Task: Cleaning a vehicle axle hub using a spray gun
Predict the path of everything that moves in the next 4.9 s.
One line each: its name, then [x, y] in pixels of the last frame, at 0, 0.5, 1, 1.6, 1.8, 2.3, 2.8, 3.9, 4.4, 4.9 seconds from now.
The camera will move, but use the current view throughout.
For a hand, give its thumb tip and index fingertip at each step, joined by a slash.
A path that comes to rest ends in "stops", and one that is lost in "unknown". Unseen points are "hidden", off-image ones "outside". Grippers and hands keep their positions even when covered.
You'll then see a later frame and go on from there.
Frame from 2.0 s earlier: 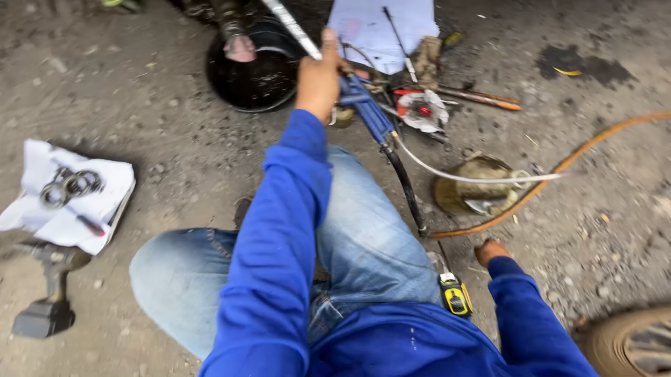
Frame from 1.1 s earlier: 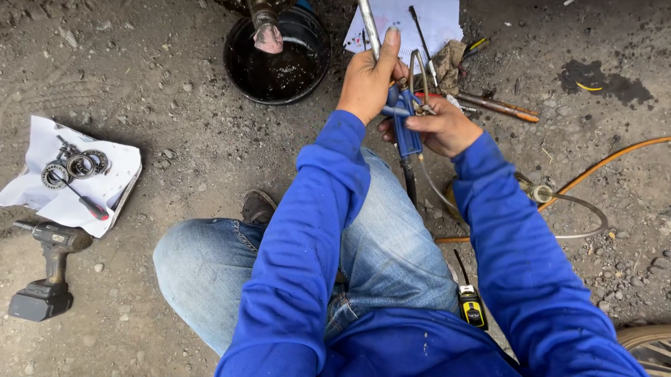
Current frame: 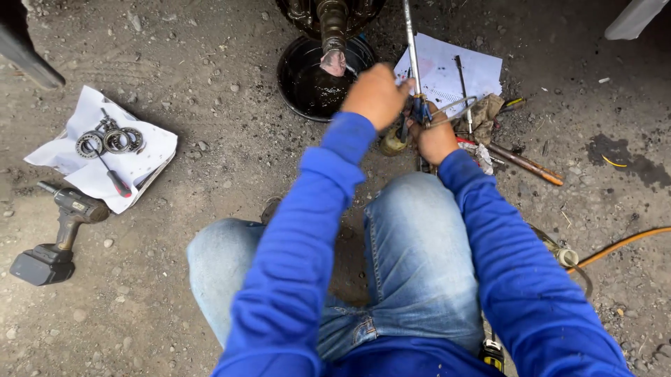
blue spray gun with long metal nozzle: [420, 105] [425, 87] [411, 61] [399, 62] [398, 61] [394, 63] [389, 64] [391, 51] [386, 65] [386, 68]
left hand: [414, 85]/[399, 93] [236, 69]/[230, 90] [219, 98]/[212, 115] [214, 102]/[209, 117] [213, 104]/[208, 119] [212, 104]/[208, 117] [212, 102]/[208, 116] [196, 144]/[194, 146] [207, 133]/[204, 132] [193, 139]/[188, 141]
right hand: [408, 121]/[408, 110] [412, 103]/[419, 96] [400, 79]/[402, 73] [396, 78]/[396, 66] [396, 80]/[396, 68] [393, 84]/[392, 72] [390, 84]/[389, 72] [388, 73]/[392, 63] [387, 83]/[388, 74] [386, 86]/[388, 71]

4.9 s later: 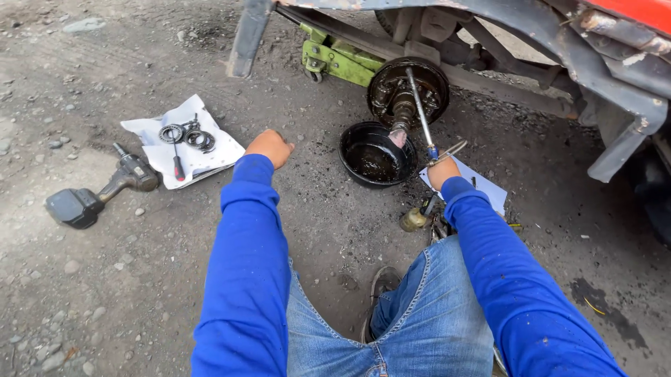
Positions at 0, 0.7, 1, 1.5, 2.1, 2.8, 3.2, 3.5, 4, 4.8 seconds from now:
blue spray gun with long metal nozzle: [433, 154] [430, 151] [430, 149] [433, 151] [429, 144] [436, 143] [444, 147] [448, 151] [450, 154] [440, 145]
left hand: [291, 144]/[281, 147] [286, 148]/[277, 150] [284, 146]/[275, 148] [295, 159]/[280, 156] [352, 159]/[342, 143] [354, 171]/[345, 159] [348, 168]/[337, 155] [346, 168]/[336, 155] [346, 165]/[336, 152] [349, 158]/[339, 131]
right hand: [431, 165]/[433, 157] [427, 163]/[427, 158] [430, 163]/[430, 159] [427, 155]/[429, 157] [429, 155]/[429, 156] [434, 157]/[439, 158] [439, 160]/[447, 161] [444, 163]/[451, 164] [445, 167]/[451, 168] [438, 156]/[443, 157]

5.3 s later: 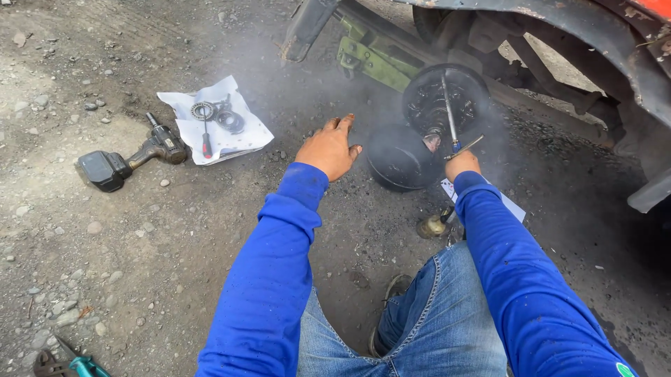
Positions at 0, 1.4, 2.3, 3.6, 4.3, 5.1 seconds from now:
blue spray gun with long metal nozzle: [456, 147] [441, 147] [443, 153] [448, 157] [464, 156] [463, 157]
left hand: [357, 147]/[349, 118] [358, 145]/[351, 117] [361, 145]/[353, 118] [384, 152]/[379, 122] [389, 152]/[386, 123] [392, 152]/[387, 123]
right hand: [456, 158]/[459, 160] [439, 158]/[446, 162] [447, 163]/[447, 166] [447, 165]/[451, 166] [464, 171]/[470, 170] [465, 170]/[475, 163]

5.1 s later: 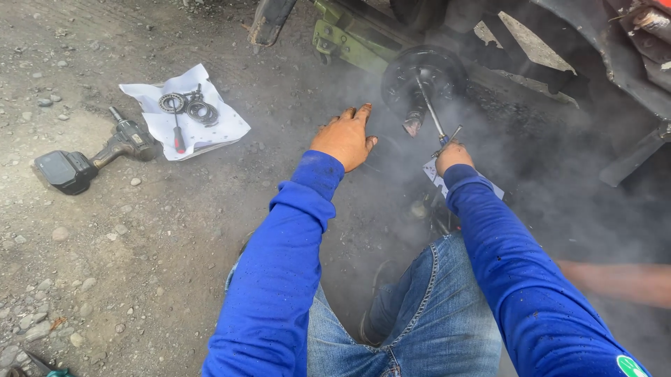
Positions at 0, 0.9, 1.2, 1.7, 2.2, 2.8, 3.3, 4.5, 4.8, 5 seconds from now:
blue spray gun with long metal nozzle: [443, 140] [457, 149] [458, 151] [460, 154] [457, 156] [462, 159] [446, 145] [444, 146] [440, 144] [438, 145]
left hand: [372, 138]/[366, 108] [373, 140]/[368, 111] [373, 140]/[367, 112] [374, 142]/[370, 113] [375, 143]/[370, 114] [377, 144]/[373, 116] [371, 146]/[367, 118] [380, 143]/[375, 105] [415, 149]/[412, 101] [409, 146]/[404, 97]
right hand: [446, 153]/[455, 146] [455, 160]/[464, 158] [456, 162]/[463, 164] [457, 167]/[464, 169] [455, 167]/[461, 168] [458, 174]/[460, 176] [447, 159]/[452, 158] [447, 157]/[453, 152] [442, 154]/[448, 150] [441, 156]/[449, 151]

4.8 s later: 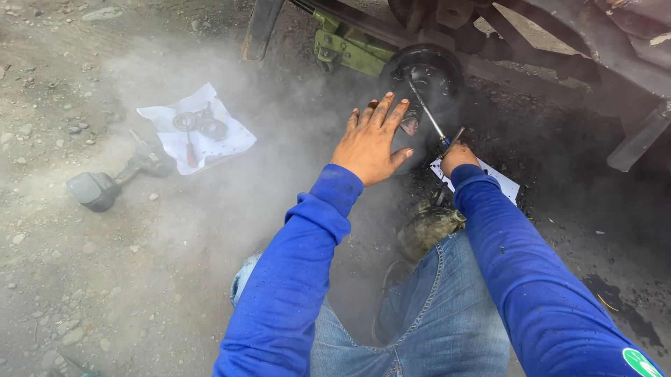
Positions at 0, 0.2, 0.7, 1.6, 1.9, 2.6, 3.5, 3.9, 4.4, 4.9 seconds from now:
left hand: [409, 150]/[403, 102] [403, 147]/[395, 99] [398, 146]/[389, 99] [397, 146]/[389, 99] [397, 144]/[389, 99] [396, 144]/[387, 98] [395, 143]/[387, 98] [398, 147]/[388, 103] stops
right hand: [448, 152]/[455, 148] [447, 154]/[456, 148] [444, 152]/[449, 143] [448, 156]/[453, 155] [453, 158]/[455, 156] [451, 165]/[457, 164] [452, 165]/[454, 165] [451, 160]/[453, 164] [450, 154]/[450, 155] [454, 158]/[455, 159]

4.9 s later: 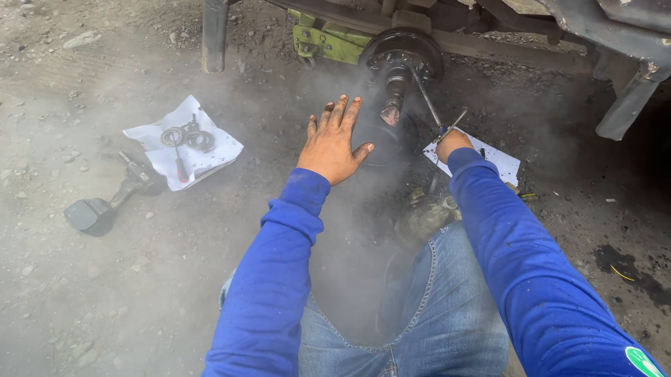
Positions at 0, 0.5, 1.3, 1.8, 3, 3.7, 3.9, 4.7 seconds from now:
blue spray gun with long metal nozzle: [442, 131] [447, 137] [444, 143] [446, 144] [449, 150] [448, 143] [449, 142] [447, 135]
right hand: [444, 142]/[446, 143] [446, 147]/[453, 149] [445, 155]/[451, 158] [450, 164]/[453, 167] [441, 166]/[444, 161] [441, 159]/[442, 158] [441, 158]/[443, 158] [441, 148]/[442, 149]

